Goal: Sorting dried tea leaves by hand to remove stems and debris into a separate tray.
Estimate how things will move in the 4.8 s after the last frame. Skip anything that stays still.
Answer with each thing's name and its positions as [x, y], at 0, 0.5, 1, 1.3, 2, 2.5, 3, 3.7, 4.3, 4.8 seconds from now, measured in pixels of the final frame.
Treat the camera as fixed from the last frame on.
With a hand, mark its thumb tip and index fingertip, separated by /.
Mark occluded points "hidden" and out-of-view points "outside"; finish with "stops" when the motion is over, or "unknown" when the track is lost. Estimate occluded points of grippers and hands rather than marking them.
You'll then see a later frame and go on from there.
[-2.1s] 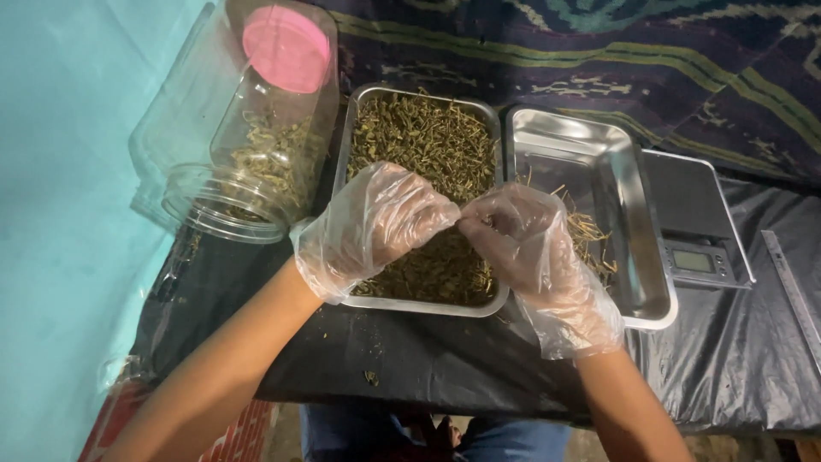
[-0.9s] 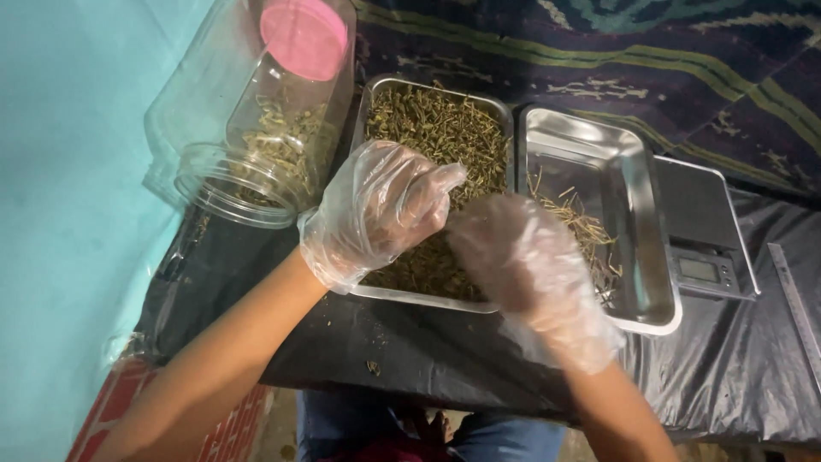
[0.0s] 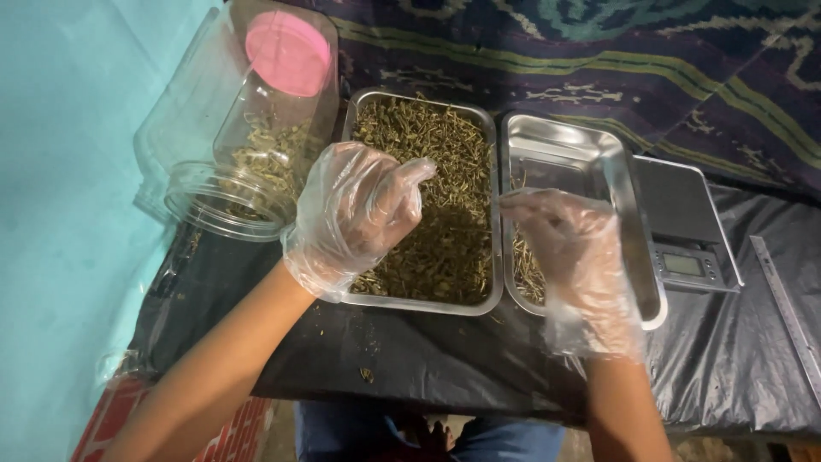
bunch of dried tea stems: [526, 263] [526, 263] [526, 263] [526, 263] [536, 244] [570, 225] [534, 215] stops
left hand: [398, 181]/[436, 160] [378, 175]/[410, 146] [379, 171]/[410, 144] [391, 183]/[422, 154] [390, 171]/[422, 153] [400, 173]/[424, 159] [377, 166]/[421, 148] [385, 175]/[425, 153] [382, 175]/[425, 152] [387, 176]/[417, 160]
right hand: [512, 209]/[503, 213] [462, 201]/[463, 187] [426, 167]/[429, 165] [490, 179]/[494, 178] [530, 286]/[520, 212] [582, 230]/[576, 214] [562, 252]/[560, 256] [469, 235]/[474, 230] [552, 204]/[557, 206] [432, 275]/[420, 191]

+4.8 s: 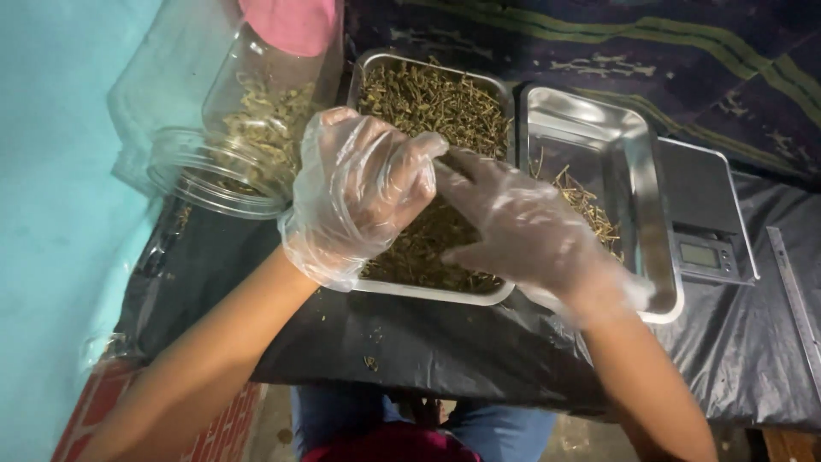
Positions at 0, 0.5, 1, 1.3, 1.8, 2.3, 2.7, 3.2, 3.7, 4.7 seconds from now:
thin dried tea stem: hidden hidden hidden hidden hidden hidden [465, 181] [492, 173] hidden hidden
left hand: [404, 151]/[441, 134] [404, 149]/[450, 128] [407, 149]/[453, 127] [410, 150]/[454, 126] [410, 151]/[451, 129] [412, 145]/[446, 128] [424, 154]/[453, 142] [459, 177]/[469, 150] [431, 157]/[461, 132] [432, 157]/[457, 133]
right hand: [444, 258]/[434, 167] [460, 192]/[438, 152] [542, 206]/[497, 181] [507, 190]/[507, 183] [483, 215]/[483, 216] [440, 193]/[451, 175] [484, 171]/[484, 168] [506, 175]/[503, 168] [547, 184]/[567, 155] [554, 197]/[551, 188]

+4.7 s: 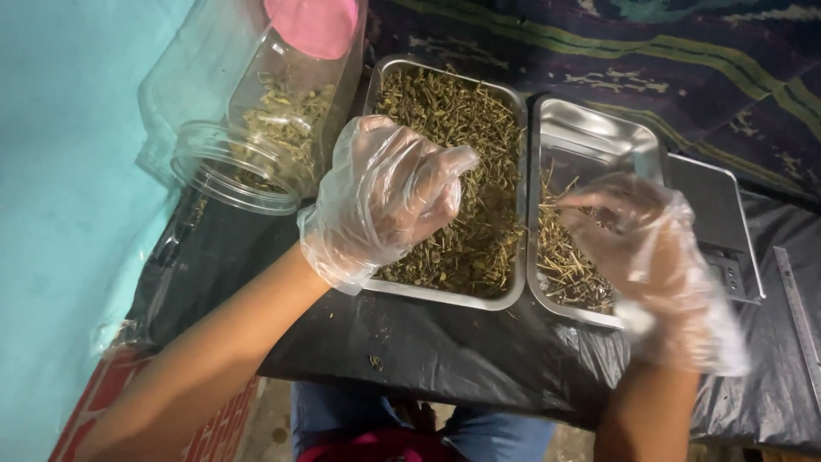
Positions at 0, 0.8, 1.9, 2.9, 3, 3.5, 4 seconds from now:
pinch of dried tea leaves: hidden hidden hidden [240, 211] [234, 195] hidden hidden
left hand: [443, 167]/[471, 145] [439, 171]/[475, 147] [451, 174]/[477, 149] [254, 211]/[236, 207] [242, 193]/[225, 188] [337, 231]/[337, 228] [409, 240]/[426, 226]
right hand: [562, 210]/[560, 202] [490, 213]/[480, 202] [462, 230]/[460, 213] [514, 209]/[511, 214] [503, 216]/[503, 224] [501, 226]/[499, 215] [505, 240]/[500, 215]

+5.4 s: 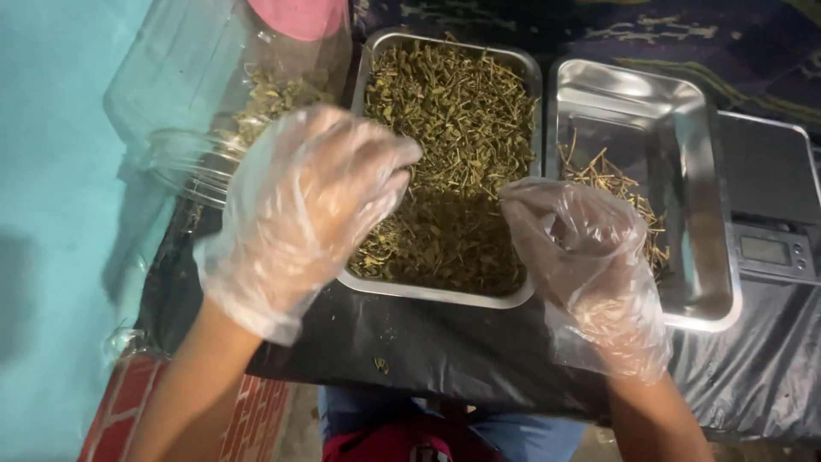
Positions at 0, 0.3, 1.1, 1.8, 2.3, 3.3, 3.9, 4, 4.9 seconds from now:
left hand: [195, 255]/[317, 112] [342, 105]/[353, 113] [335, 242]/[350, 224] [216, 190]/[233, 192] [416, 210]/[438, 176] [418, 154]/[427, 170] [432, 143]/[396, 182] [427, 140]/[407, 172] [414, 141]/[425, 161]
right hand: [510, 214]/[507, 202] [519, 198]/[516, 189] [508, 213]/[506, 196] [509, 214]/[510, 199] [491, 219]/[496, 200] [450, 158]/[461, 155] [612, 171]/[606, 159] [560, 192]/[554, 180] [603, 179]/[615, 156]

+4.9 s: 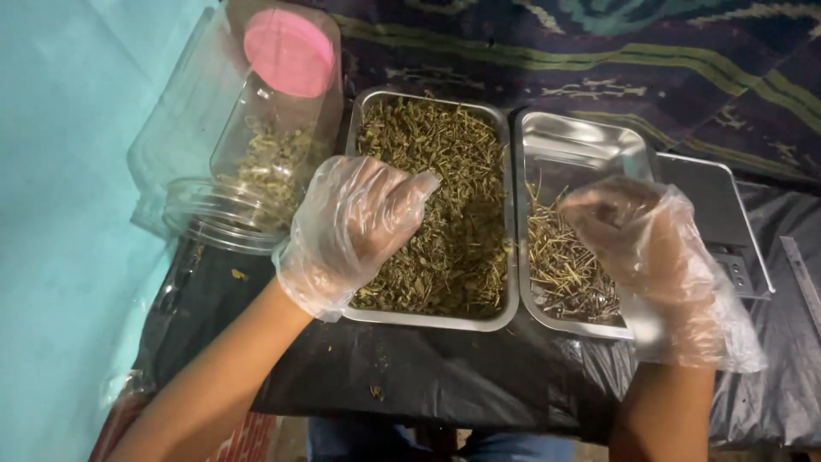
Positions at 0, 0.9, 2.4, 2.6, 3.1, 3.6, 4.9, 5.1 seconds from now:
left hand: [404, 183]/[415, 200] [414, 188]/[444, 181] [431, 214]/[451, 197] [423, 209]/[446, 203] [441, 223]/[445, 224] [446, 227]/[453, 219] [410, 194]/[420, 180] [403, 195]/[416, 185]
right hand: [568, 212]/[576, 192] [484, 210]/[484, 214] [477, 244]/[476, 237] [473, 248]/[476, 242] [475, 247]/[474, 244] [478, 228]/[476, 225] [447, 308]/[412, 222] [473, 219]/[429, 188]

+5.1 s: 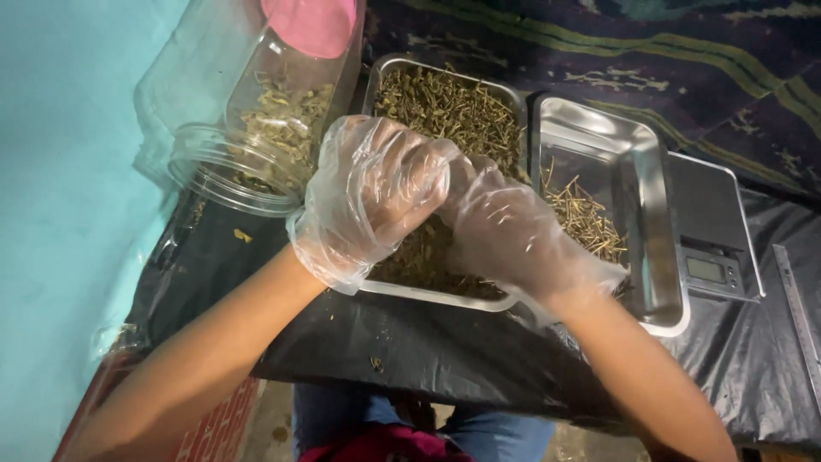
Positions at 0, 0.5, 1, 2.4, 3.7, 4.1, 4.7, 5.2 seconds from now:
left hand: [432, 161]/[446, 151] [436, 153]/[448, 149] [421, 152]/[432, 150] [444, 165]/[457, 167] [456, 190]/[462, 178] [471, 202]/[460, 202] [466, 226]/[444, 201] [457, 169]/[470, 167]
right hand: [492, 196]/[452, 159] [446, 200]/[431, 168] [534, 164]/[508, 145] [510, 222]/[503, 218] [478, 225]/[483, 224] [487, 218]/[479, 213] [492, 217]/[484, 213] [578, 198]/[590, 169]

